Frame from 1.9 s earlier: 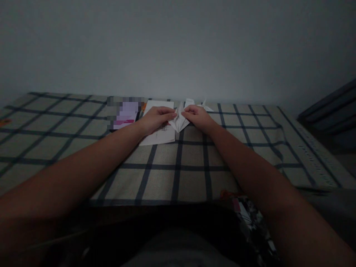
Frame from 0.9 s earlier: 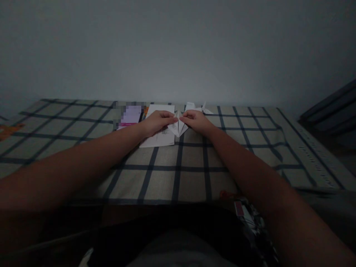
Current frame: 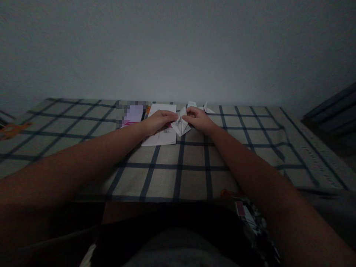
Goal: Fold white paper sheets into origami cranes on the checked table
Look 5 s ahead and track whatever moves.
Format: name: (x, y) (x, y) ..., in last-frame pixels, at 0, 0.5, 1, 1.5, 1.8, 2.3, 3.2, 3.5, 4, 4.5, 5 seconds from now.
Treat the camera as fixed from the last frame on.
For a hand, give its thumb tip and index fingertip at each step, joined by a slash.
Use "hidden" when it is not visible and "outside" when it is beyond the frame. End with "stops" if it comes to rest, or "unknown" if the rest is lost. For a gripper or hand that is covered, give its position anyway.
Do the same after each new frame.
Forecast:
partly folded white origami paper: (181, 124) (181, 126) (181, 125) (180, 123) (180, 124) (178, 127) (177, 127) (177, 126) (178, 126) (177, 128) (177, 129)

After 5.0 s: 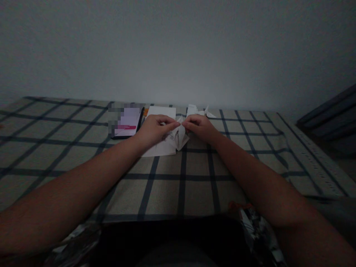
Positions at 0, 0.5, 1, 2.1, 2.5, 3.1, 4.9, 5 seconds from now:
right hand: (181, 124)/(186, 130) (181, 123)/(184, 125) (182, 123)/(184, 125) (183, 119)/(183, 124) (180, 121)/(182, 125) (180, 122)/(182, 126) (181, 121)/(181, 124) (182, 119)/(182, 122)

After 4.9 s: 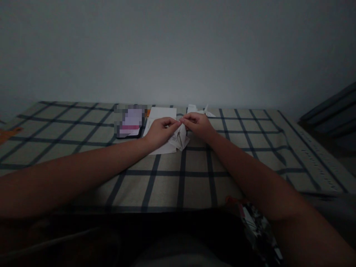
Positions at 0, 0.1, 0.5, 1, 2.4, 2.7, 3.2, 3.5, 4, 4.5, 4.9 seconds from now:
partly folded white origami paper: (180, 136) (181, 136) (181, 129) (181, 123) (181, 123) (181, 125) (180, 126) (180, 125) stops
left hand: (182, 124)/(180, 127) (181, 123)/(180, 127) (179, 124)/(177, 129) (177, 120)/(177, 121) (179, 123)/(177, 119) (179, 124)/(177, 120) (178, 122)/(177, 121) (179, 125)/(177, 113) stops

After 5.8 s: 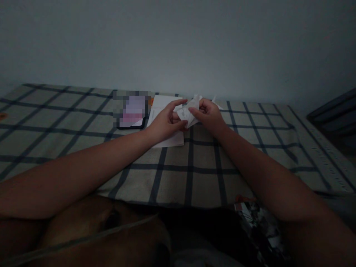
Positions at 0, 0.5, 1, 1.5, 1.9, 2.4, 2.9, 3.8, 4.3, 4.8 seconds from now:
left hand: (189, 125)/(187, 102) (188, 125)/(187, 103) (188, 126)/(187, 101) (187, 113)/(183, 113) (186, 113)/(181, 114) (186, 114)/(177, 113) (186, 114)/(177, 112) (185, 114)/(180, 103) (183, 113)/(180, 102) (185, 117)/(180, 101)
right hand: (188, 109)/(197, 112) (189, 107)/(196, 109) (189, 108)/(193, 111) (186, 113)/(190, 113) (186, 113)/(192, 115) (186, 113)/(189, 112) (186, 114)/(189, 112) (185, 113)/(191, 117) stops

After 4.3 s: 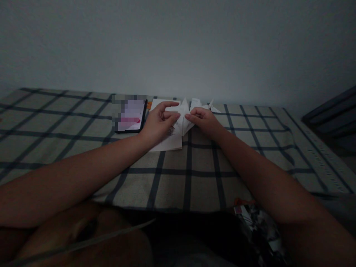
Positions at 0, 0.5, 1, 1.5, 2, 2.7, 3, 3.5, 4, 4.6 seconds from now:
partly folded white origami paper: (184, 119) (185, 120) (185, 119) (184, 119) (183, 117) (180, 114) stops
right hand: (185, 116)/(191, 121) (185, 116)/(191, 119) (184, 117)/(191, 120) (184, 118)/(191, 121) (184, 118)/(189, 121) (181, 124)/(184, 128) (180, 126)/(183, 128) (180, 127)/(185, 131) (180, 126)/(186, 132) (181, 125)/(184, 128)

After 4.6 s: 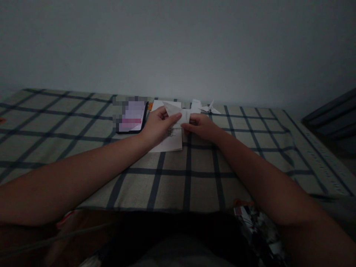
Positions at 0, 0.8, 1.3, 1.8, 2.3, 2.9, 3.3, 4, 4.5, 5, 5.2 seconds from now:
partly folded white origami paper: (179, 116) (181, 119) (181, 121) (180, 121) (185, 110) (181, 112) (180, 115) stops
left hand: (183, 115)/(179, 112) (182, 115)/(175, 116) (180, 113)/(176, 118) (177, 109)/(173, 122) (183, 112)/(176, 110) (182, 113)/(183, 110) (181, 115)/(179, 114) (181, 117)/(180, 115) (181, 117)/(180, 114) (184, 116)/(183, 115) (185, 123)/(185, 114)
right hand: (181, 126)/(184, 129) (182, 126)/(182, 125) (183, 124)/(184, 125) (184, 121)/(187, 124) (190, 111)/(197, 116) (182, 129)/(182, 118) (184, 126)/(184, 124) (188, 125)/(185, 123) (187, 126)/(184, 124) (188, 119)/(187, 120) (187, 121)/(186, 120)

